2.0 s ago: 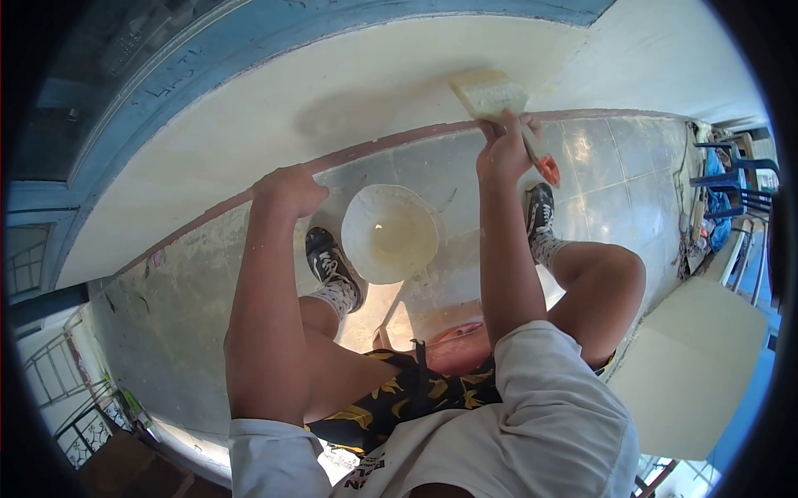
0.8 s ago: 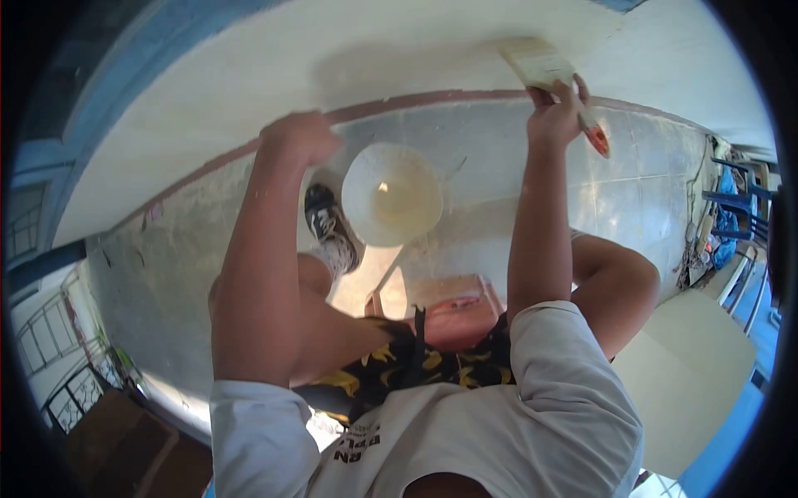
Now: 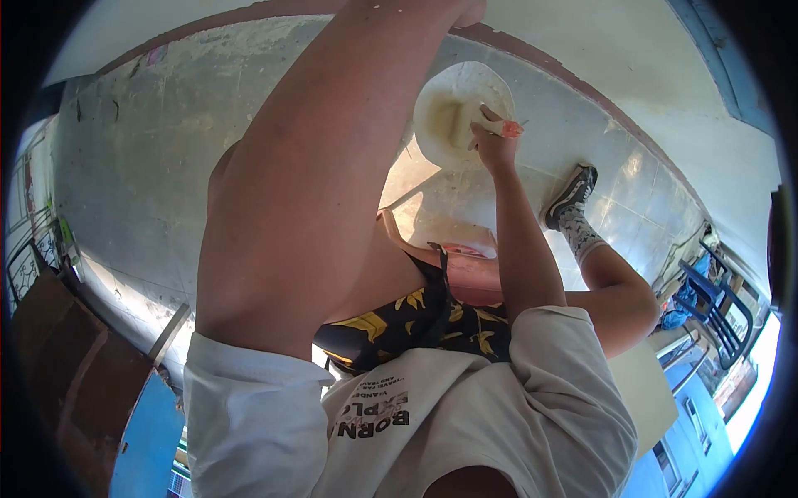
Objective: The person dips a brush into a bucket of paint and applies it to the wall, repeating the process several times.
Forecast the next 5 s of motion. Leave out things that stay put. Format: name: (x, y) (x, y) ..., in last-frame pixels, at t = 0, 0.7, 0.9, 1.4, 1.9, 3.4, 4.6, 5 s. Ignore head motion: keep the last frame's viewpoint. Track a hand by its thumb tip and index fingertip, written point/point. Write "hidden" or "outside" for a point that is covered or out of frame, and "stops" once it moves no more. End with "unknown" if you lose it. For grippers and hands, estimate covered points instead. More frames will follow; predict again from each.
wide paintbrush with red-tipped handle: (479, 123) (494, 121) (489, 135) (592, 142) (663, 122) (612, 103) (654, 136) (666, 176)
right hand: (473, 126)/(481, 110) (486, 125)/(494, 107) (485, 137)/(494, 117) (599, 146)/(604, 139) (670, 114)/(672, 120) (619, 93)/(625, 97) (662, 133)/(665, 136) (675, 184)/(672, 177)

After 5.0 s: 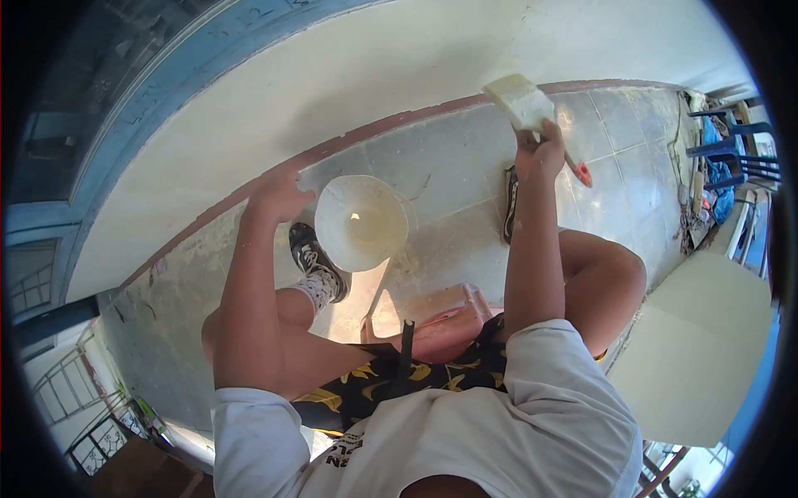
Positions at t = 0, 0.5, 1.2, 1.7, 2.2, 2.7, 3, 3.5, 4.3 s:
wide paintbrush with red-tipped handle: (535, 120) (465, 184) (504, 82) (513, 166) (492, 211) (488, 215) (487, 216) (488, 216) (491, 223)
white paint bucket: (362, 223) (362, 221) (368, 216) (437, 204) (477, 209) (479, 213) (479, 216) (479, 216) (471, 204)
left hand: (314, 194)/(296, 177) (348, 246)/(347, 249) (354, 248)/(350, 238) (408, 231)/(404, 218) (447, 227)/(445, 213) (448, 230)/(445, 214) (449, 231)/(447, 215) (449, 232)/(446, 215) (444, 224)/(442, 212)
right hand: (545, 119)/(546, 112) (472, 181)/(467, 175) (498, 76)/(510, 74) (507, 164)/(515, 149) (487, 216)/(494, 202) (482, 219)/(490, 203) (481, 221)/(489, 205) (482, 220)/(490, 205) (488, 223)/(497, 208)

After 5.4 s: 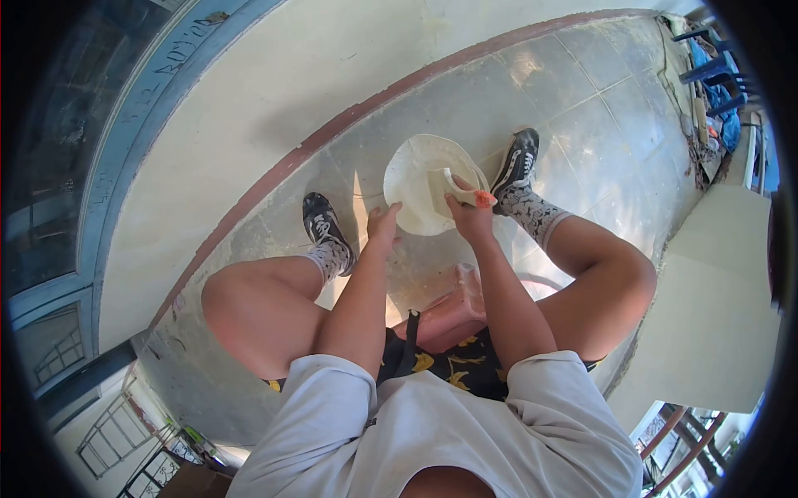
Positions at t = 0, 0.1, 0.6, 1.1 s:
wide paintbrush with red-tipped handle: (455, 190) (458, 190) (485, 105) (482, 54)
left hand: (398, 206)/(387, 210) (380, 197)/(362, 203) (408, 236)/(419, 194) (411, 202)/(407, 190)
right hand: (447, 196)/(453, 178) (450, 196)/(456, 179) (488, 101)/(501, 97) (475, 47)/(493, 48)

